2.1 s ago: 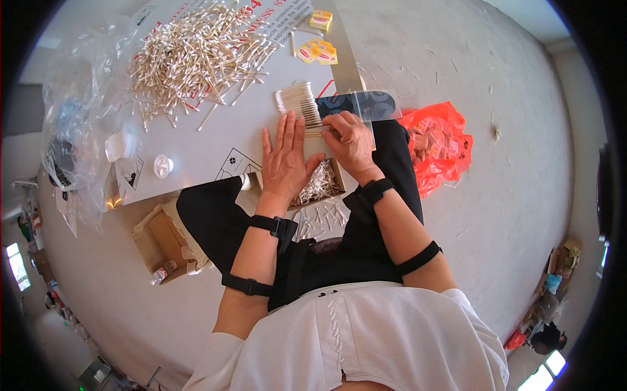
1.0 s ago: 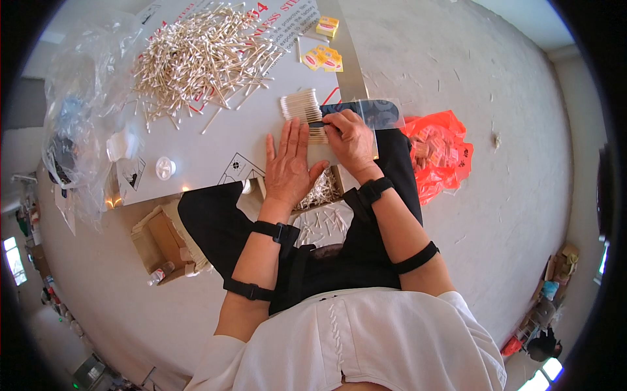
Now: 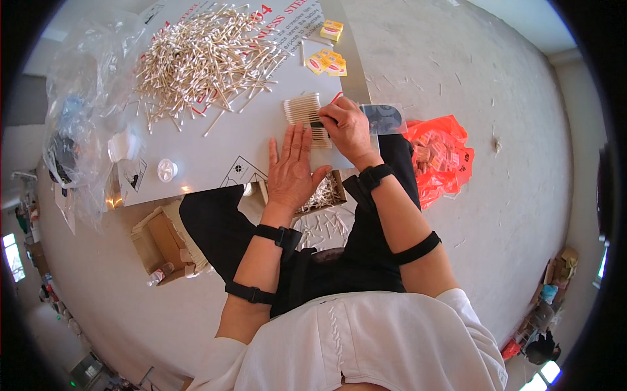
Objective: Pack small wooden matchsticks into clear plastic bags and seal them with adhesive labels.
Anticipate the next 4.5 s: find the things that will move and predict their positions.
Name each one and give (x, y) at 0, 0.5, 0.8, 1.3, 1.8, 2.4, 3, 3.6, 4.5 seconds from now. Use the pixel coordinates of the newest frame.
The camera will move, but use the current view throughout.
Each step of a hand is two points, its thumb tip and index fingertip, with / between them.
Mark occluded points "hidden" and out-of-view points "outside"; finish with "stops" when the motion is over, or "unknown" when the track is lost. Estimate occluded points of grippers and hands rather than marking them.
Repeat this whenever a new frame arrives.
bunch of wooden cotton swabs: (315, 138) (315, 137) (316, 136) (315, 135) (315, 131) (316, 129) (341, 124) (347, 123) (361, 120)
dark patterned flat card: (373, 119) (373, 119) (373, 119) (373, 119) (373, 119) (373, 119) (375, 116) (355, 117) (379, 118)
right hand: (324, 117)/(323, 113) (321, 123)/(321, 120) (321, 113)/(322, 109) (330, 147)/(327, 121) (327, 143)/(328, 124) (328, 142)/(323, 119) (365, 122)/(367, 116) (357, 115)/(359, 113) (402, 117)/(411, 114)

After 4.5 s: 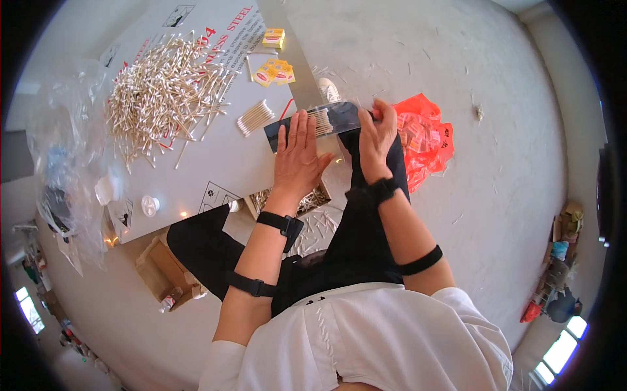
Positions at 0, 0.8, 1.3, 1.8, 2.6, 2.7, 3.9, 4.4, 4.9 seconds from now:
dark patterned flat card: (321, 122) (328, 117) (331, 116) (331, 117) (335, 115) (332, 115) (326, 112) (331, 116) (338, 115)
small clear plastic bag: (343, 116) (333, 117) stops
yellow paper label: (264, 76) (264, 76) (264, 76) (264, 76) (264, 76) (264, 76) (248, 86) (297, 125) (302, 129)
left hand: (332, 154)/(310, 116) (320, 148)/(283, 120) (318, 144)/(281, 115) (314, 151)/(283, 122) (318, 146)/(288, 115) (319, 152)/(294, 118) (242, 84)/(237, 82) (287, 122)/(284, 122) (292, 120)/(287, 125)
right hand: (360, 110)/(370, 103) (324, 108)/(326, 109) (327, 108)/(325, 110) (326, 109)/(324, 110) (329, 108)/(325, 111) (329, 111)/(324, 113) stops

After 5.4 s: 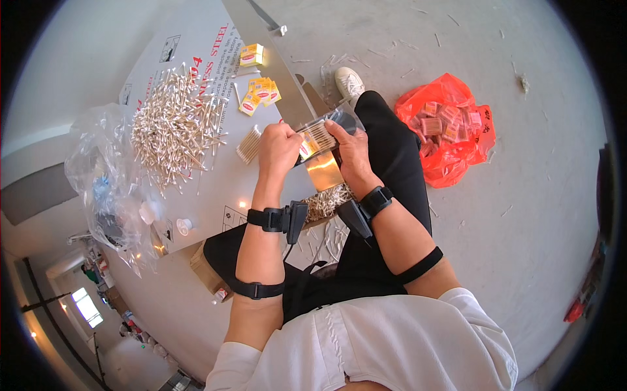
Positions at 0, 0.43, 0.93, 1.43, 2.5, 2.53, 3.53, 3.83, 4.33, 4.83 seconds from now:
left hand: (300, 135)/(295, 141) (299, 139)/(296, 144) (297, 135)/(296, 137) (298, 138)/(298, 135) (321, 157)/(285, 133) (321, 158)/(284, 133) (321, 158)/(285, 133) (323, 166)/(286, 141) (331, 169)/(287, 145) (330, 168)/(297, 140)

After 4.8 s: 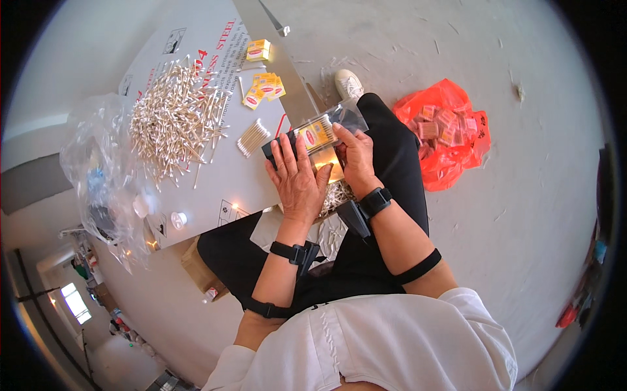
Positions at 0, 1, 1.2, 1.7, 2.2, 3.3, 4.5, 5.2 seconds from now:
bunch of wooden cotton swabs: (253, 137) (259, 133) (258, 132) (269, 159) (258, 167) (257, 167) (253, 167) (266, 159)
dark patterned flat card: (306, 137) (256, 161) (256, 161) (259, 157) stops
left hand: (329, 166)/(297, 136) (275, 139)/(248, 120) (280, 141)/(251, 123) (290, 174)/(265, 149) (221, 156)/(213, 151) (248, 154)/(243, 154) (228, 158)/(229, 141) (268, 164)/(260, 146)
right hand: (332, 126)/(333, 131) (292, 146)/(287, 134) (291, 144)/(289, 136) (294, 163)/(288, 154) (289, 170)/(287, 161) (288, 172)/(284, 165) (270, 137)/(268, 123) (292, 134)/(285, 121)

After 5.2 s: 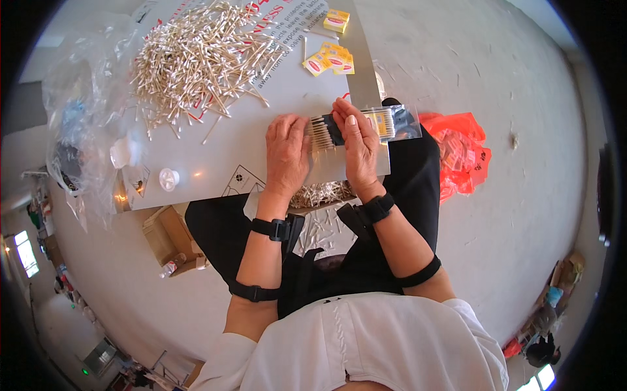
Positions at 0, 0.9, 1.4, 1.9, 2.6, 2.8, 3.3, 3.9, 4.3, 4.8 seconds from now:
bunch of wooden cotton swabs: (380, 123) (380, 123) (380, 123) (380, 123) (380, 123) (380, 123) (380, 123) (380, 123) (380, 123) (368, 127)
small clear plastic bag: (392, 123) (392, 123) (392, 123) (392, 123) (392, 123) (392, 123) (392, 123) (392, 123) (392, 123) (378, 124)
left hand: (305, 138)/(304, 116) (314, 154)/(291, 123) unknown
right hand: (352, 116)/(341, 100) (355, 147)/(348, 139) (345, 154)/(344, 148) (337, 149)/(335, 143) (337, 140)/(336, 134) (334, 137)/(333, 130) (334, 135)/(331, 128) (339, 127)/(331, 114) (336, 144)/(331, 121) (360, 146)/(379, 104)

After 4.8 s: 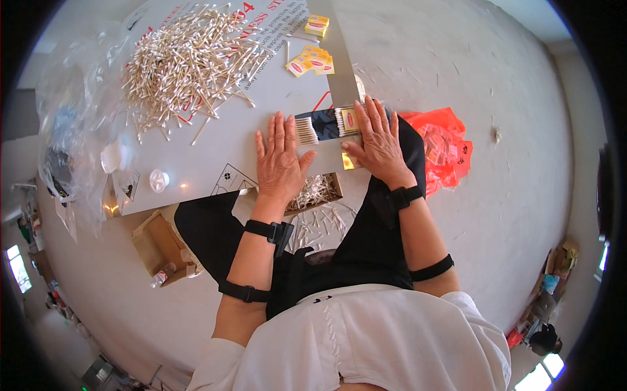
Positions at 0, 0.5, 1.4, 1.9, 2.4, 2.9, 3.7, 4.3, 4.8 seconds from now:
bunch of wooden cotton swabs: (349, 120) (357, 118) (370, 116) (376, 113) (382, 111) (380, 112) (375, 113) (375, 113) (381, 112)
bunch of wooden cotton swabs: (304, 131) (327, 123) (326, 124) (325, 124) (330, 123) (333, 121) (328, 125) (335, 121) (342, 121)
dark patterned flat card: (330, 124) (344, 122) (357, 121) (356, 120) (359, 118) (358, 119) (342, 121) (348, 120) (354, 119)
small clear plastic bag: (359, 118) (362, 116) (375, 117) stops
yellow paper label: (350, 119) (355, 118) (364, 117) (369, 114) (375, 112) (373, 113) (367, 115) (367, 115) (372, 114)
left hand: (312, 152)/(289, 117) (341, 144)/(316, 109) (301, 113)/(293, 92) (308, 111)/(298, 93) (314, 113)/(300, 96) (335, 132)/(329, 117) (304, 150)/(305, 145) (337, 131)/(332, 117) (331, 110)/(320, 89)
right hand: (343, 142)/(359, 101) (341, 143)/(355, 104) (373, 122)/(360, 123) (363, 104)/(357, 103) (366, 105)/(359, 105) (366, 108)/(358, 107) (363, 108)/(358, 105) (365, 109)/(359, 107) (369, 107)/(359, 108)

